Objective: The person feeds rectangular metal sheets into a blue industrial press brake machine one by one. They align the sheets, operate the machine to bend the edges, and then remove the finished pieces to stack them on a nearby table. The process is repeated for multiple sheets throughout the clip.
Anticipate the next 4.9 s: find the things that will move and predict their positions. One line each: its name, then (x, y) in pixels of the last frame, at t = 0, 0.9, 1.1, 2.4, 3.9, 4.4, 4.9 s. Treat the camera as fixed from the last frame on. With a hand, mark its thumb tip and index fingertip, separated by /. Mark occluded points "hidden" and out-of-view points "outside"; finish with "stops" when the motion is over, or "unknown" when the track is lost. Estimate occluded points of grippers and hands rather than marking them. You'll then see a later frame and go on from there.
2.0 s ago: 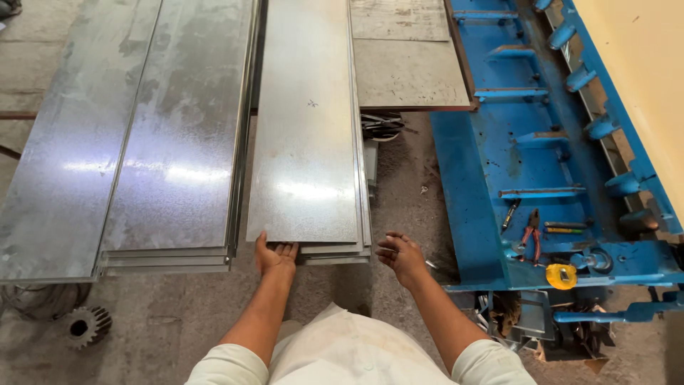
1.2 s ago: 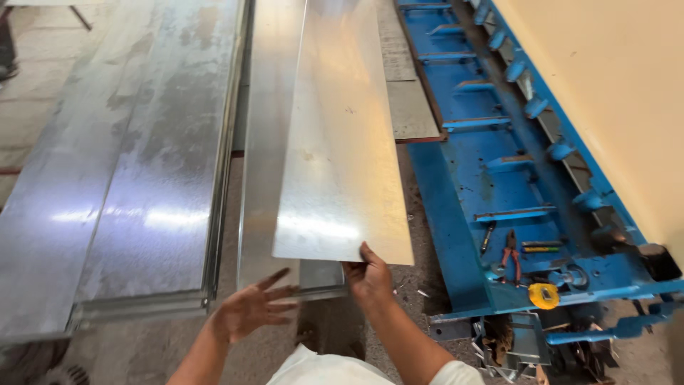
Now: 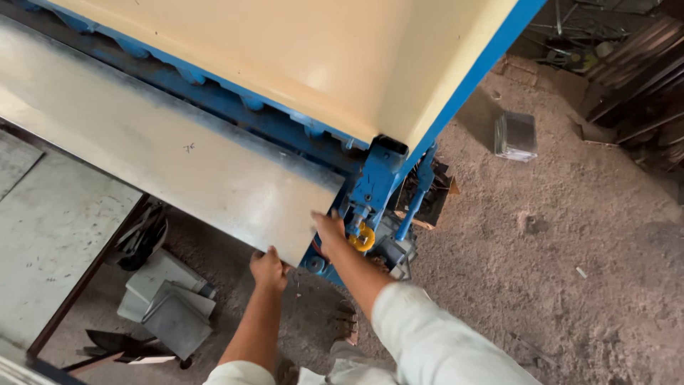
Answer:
long galvanized sheet with small cross mark: (160, 144) (202, 134) (204, 132) (216, 126) (199, 120) (156, 107) (166, 110)
red-handled pliers: (317, 248) (317, 235) (316, 235) (311, 231) stops
left hand: (272, 244)/(275, 246) (296, 205)/(295, 208) (296, 205)/(292, 210) (298, 207)/(297, 207) (299, 201)/(300, 205) (298, 209)/(302, 208) (298, 208)/(302, 206)
right hand: (312, 211)/(317, 206) (322, 260)/(318, 255) (323, 262)/(320, 256) (319, 203)/(316, 189) (329, 195)/(324, 179) (334, 199)/(325, 182) (340, 196)/(328, 184)

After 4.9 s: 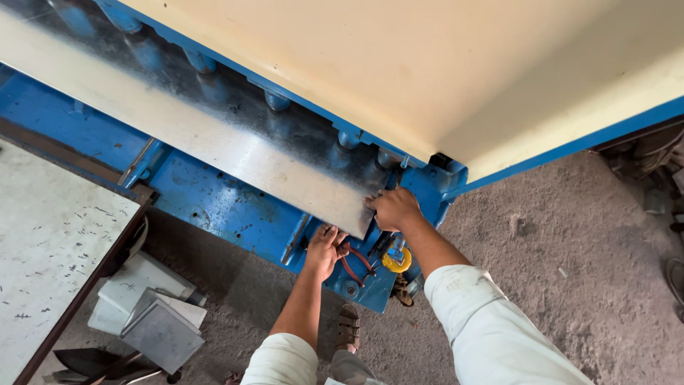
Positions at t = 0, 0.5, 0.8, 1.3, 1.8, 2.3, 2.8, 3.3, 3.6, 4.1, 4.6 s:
long galvanized sheet with small cross mark: (187, 118) (200, 119) (202, 115) (196, 120) (211, 122) (220, 125) (211, 138) (202, 261) outside outside outside
left hand: (335, 227)/(336, 223) (334, 226)/(337, 223) (334, 225)/(337, 222) (335, 226)/(338, 222) (335, 226)/(338, 221) (334, 227)/(337, 223) (342, 220)/(340, 227) (307, 302)/(303, 298) outside outside outside
right hand: (384, 216)/(367, 201) (386, 215)/(368, 204) (385, 215)/(368, 201) (377, 218)/(368, 200) (375, 220)/(370, 202) (375, 220)/(372, 204) (370, 211)/(372, 198) (382, 241)/(381, 233) (359, 270)/(353, 267) outside outside

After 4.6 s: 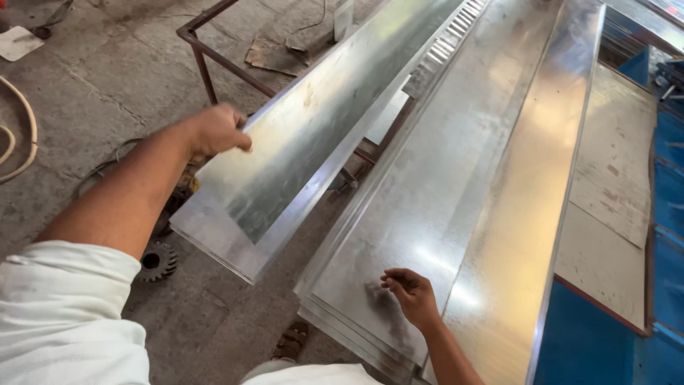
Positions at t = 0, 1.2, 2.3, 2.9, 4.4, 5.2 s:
long galvanized sheet with small cross mark: (321, 118) (276, 142) (272, 232) stops
long galvanized sheet with printed lettering: (529, 203) (529, 203) (529, 203) (453, 265) (415, 262) (439, 281)
left hand: (248, 147)/(252, 140) (221, 221)/(178, 205) (426, 357)/(426, 349) (379, 363)/(376, 358) (368, 306)/(356, 298) (399, 327)/(382, 320)
right hand: (389, 279)/(385, 272) (288, 262)/(285, 238) (426, 374)/(431, 379) (358, 382)/(369, 375) outside outside

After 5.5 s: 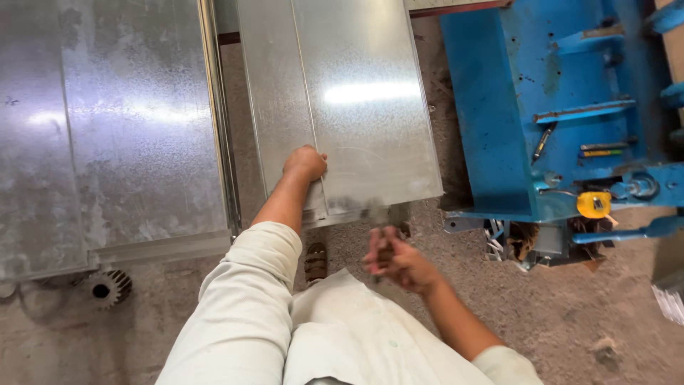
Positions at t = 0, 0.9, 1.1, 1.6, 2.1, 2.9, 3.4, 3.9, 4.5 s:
long galvanized sheet with printed lettering: (366, 107) (358, 100) (360, 97) (358, 101) (362, 112) (357, 105) (351, 103) (351, 92) (348, 87)
red-handled pliers: (379, 244) (322, 240) (325, 242) (325, 238) (324, 235) (328, 241) (371, 258) (434, 231) (433, 233)
left hand: (324, 158)/(312, 156) (324, 152)/(314, 151) (324, 153)/(315, 151) (326, 153)/(316, 152) (327, 152)/(318, 152) (326, 153)/(317, 154) (319, 155)/(307, 154) (315, 151)/(302, 154) (304, 151)/(296, 157)
right hand: (392, 267)/(376, 236) (341, 276)/(332, 258) (342, 277)/(334, 258) (342, 270)/(333, 252) (336, 272)/(321, 243) (345, 271)/(328, 250) (377, 290)/(363, 257) (424, 266)/(414, 232) (430, 265)/(411, 238)

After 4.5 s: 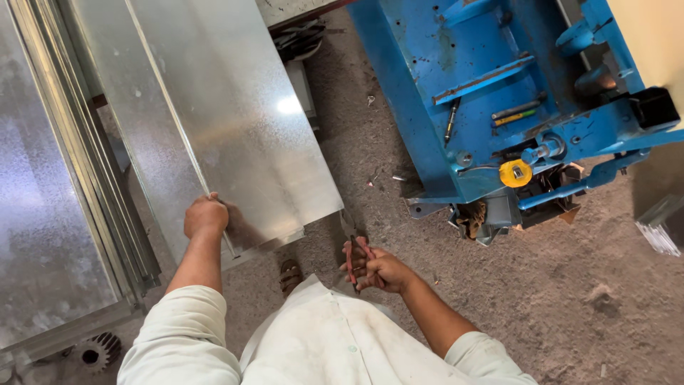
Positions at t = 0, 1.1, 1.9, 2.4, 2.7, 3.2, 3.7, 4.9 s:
long galvanized sheet with printed lettering: (235, 118) (236, 133) (226, 102) (231, 93) (233, 82) (236, 83) (242, 81) (243, 50)
red-handled pliers: (354, 244) (360, 237) (440, 223) (479, 181) (493, 183) (492, 171) (465, 188) (465, 188)
left hand: (213, 195)/(210, 201) (208, 199)/(207, 205) (209, 203)/(206, 207) (219, 214)/(216, 215) (217, 211)/(218, 215) (223, 213)/(224, 218) (237, 214)/(236, 211) (249, 194)/(241, 200)
right hand: (369, 273)/(347, 249) (373, 265)/(355, 253) (433, 237)/(429, 232) (468, 196)/(472, 178) (476, 190)/(487, 177) (477, 174)/(483, 165) (345, 213)/(344, 200) (255, 243)/(263, 232)

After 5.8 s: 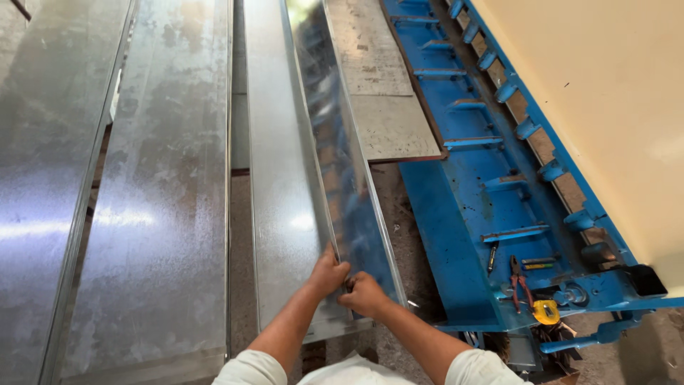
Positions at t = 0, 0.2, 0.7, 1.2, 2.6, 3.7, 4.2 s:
long galvanized sheet with printed lettering: (342, 166) (341, 160) (376, 159) (416, 172) (498, 172) (494, 179) (497, 180)
left hand: (345, 264)/(338, 248) (342, 265)/(336, 247) (395, 259)/(388, 240) (407, 276)/(382, 282) (501, 261)/(497, 263) (495, 256)/(490, 263) (497, 255)/(493, 262)
right hand: (340, 301)/(346, 303) (334, 299)/(350, 272) (415, 290)/(418, 238) (484, 250)/(482, 246) (534, 288)/(535, 284) (526, 287)/(531, 266) (522, 286)/(537, 268)

